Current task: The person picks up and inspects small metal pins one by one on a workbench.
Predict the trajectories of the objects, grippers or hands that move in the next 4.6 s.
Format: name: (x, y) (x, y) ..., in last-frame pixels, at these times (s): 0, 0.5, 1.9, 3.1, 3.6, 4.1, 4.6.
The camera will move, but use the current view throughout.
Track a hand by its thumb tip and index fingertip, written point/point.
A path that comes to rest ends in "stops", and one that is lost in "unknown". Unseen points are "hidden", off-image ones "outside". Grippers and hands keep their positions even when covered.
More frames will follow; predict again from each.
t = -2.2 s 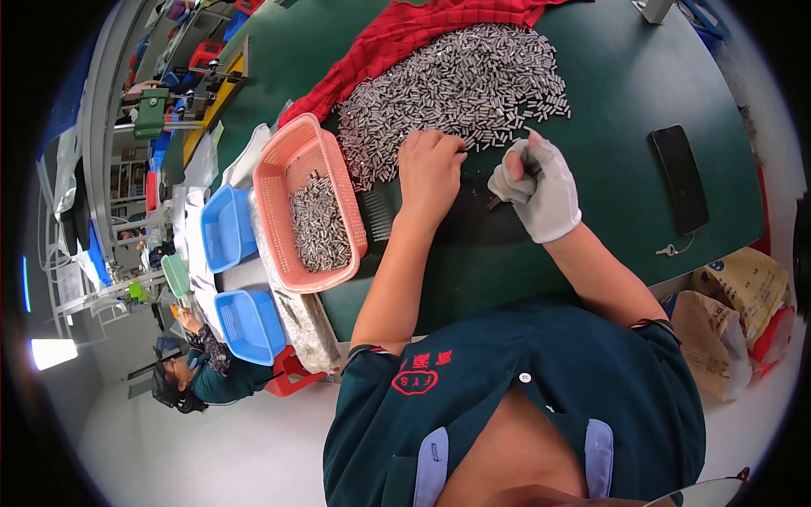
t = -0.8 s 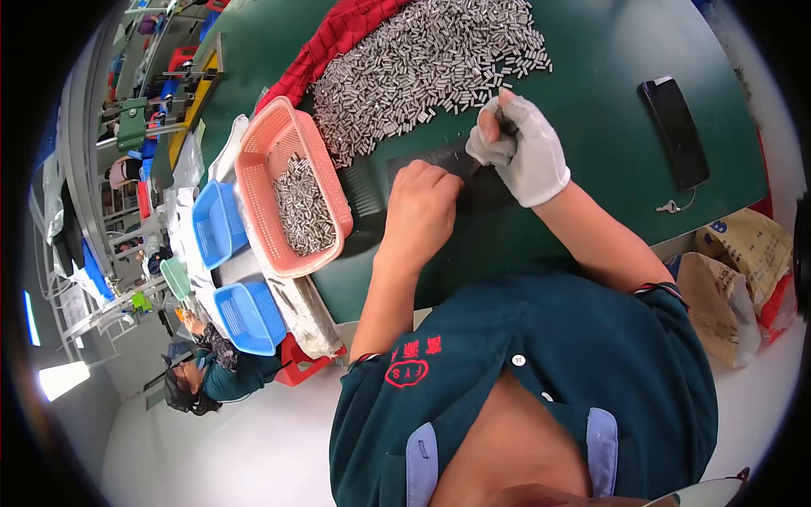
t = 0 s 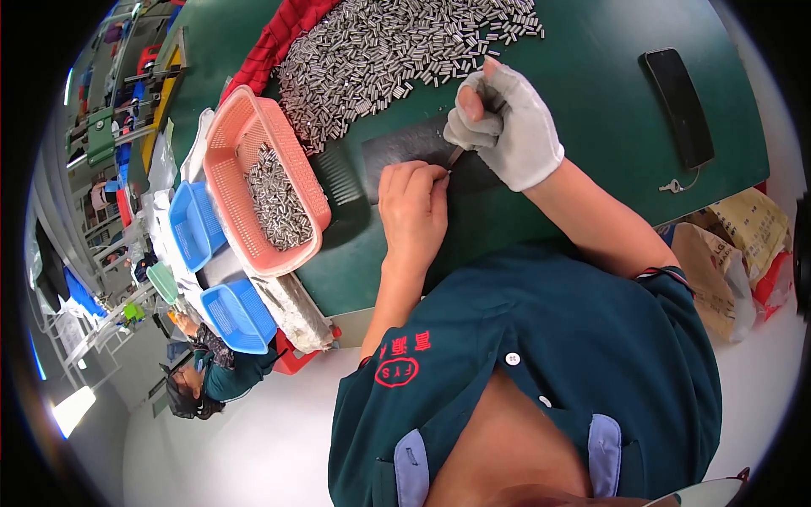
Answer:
small silver metal pin: (449, 172) hidden (443, 168) (394, 183) hidden hidden hidden
right hand: (488, 62)/(487, 111) (485, 64)/(483, 112) (458, 90)/(461, 138) (424, 184)/(422, 185) (446, 143)/(443, 147) (422, 205)/(440, 207) (421, 201)/(427, 203)

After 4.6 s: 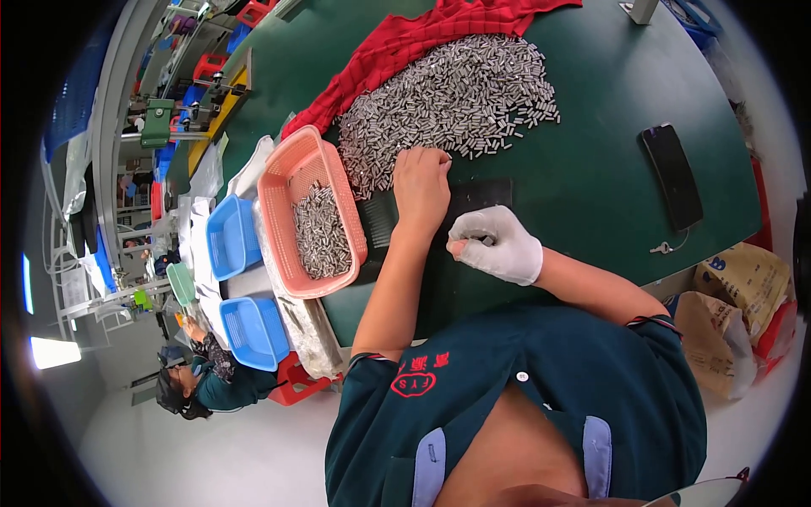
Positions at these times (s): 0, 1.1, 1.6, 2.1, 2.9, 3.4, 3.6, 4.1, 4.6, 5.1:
small silver metal pin: hidden (446, 197) (442, 205) (452, 213) (467, 225) (466, 226) (466, 226) (466, 226) (469, 223) (455, 229)
thin metal blade tool: hidden hidden hidden hidden (478, 208) (477, 209) (477, 208) (476, 211) (472, 213) (468, 223)
left hand: (445, 165)/(442, 161) (440, 199)/(439, 193) (435, 209)/(433, 205) (465, 222)/(463, 215) (459, 229)/(460, 225) (458, 228)/(460, 224) unknown
right hand: (449, 248)/(453, 252) (453, 239)/(459, 248) (471, 205)/(468, 212) (496, 169)/(492, 184) (528, 133)/(506, 182) (525, 134)/(504, 181) (523, 134)/(504, 182) (512, 141)/(497, 187) (499, 152)/(488, 194) (482, 158)/(475, 203)

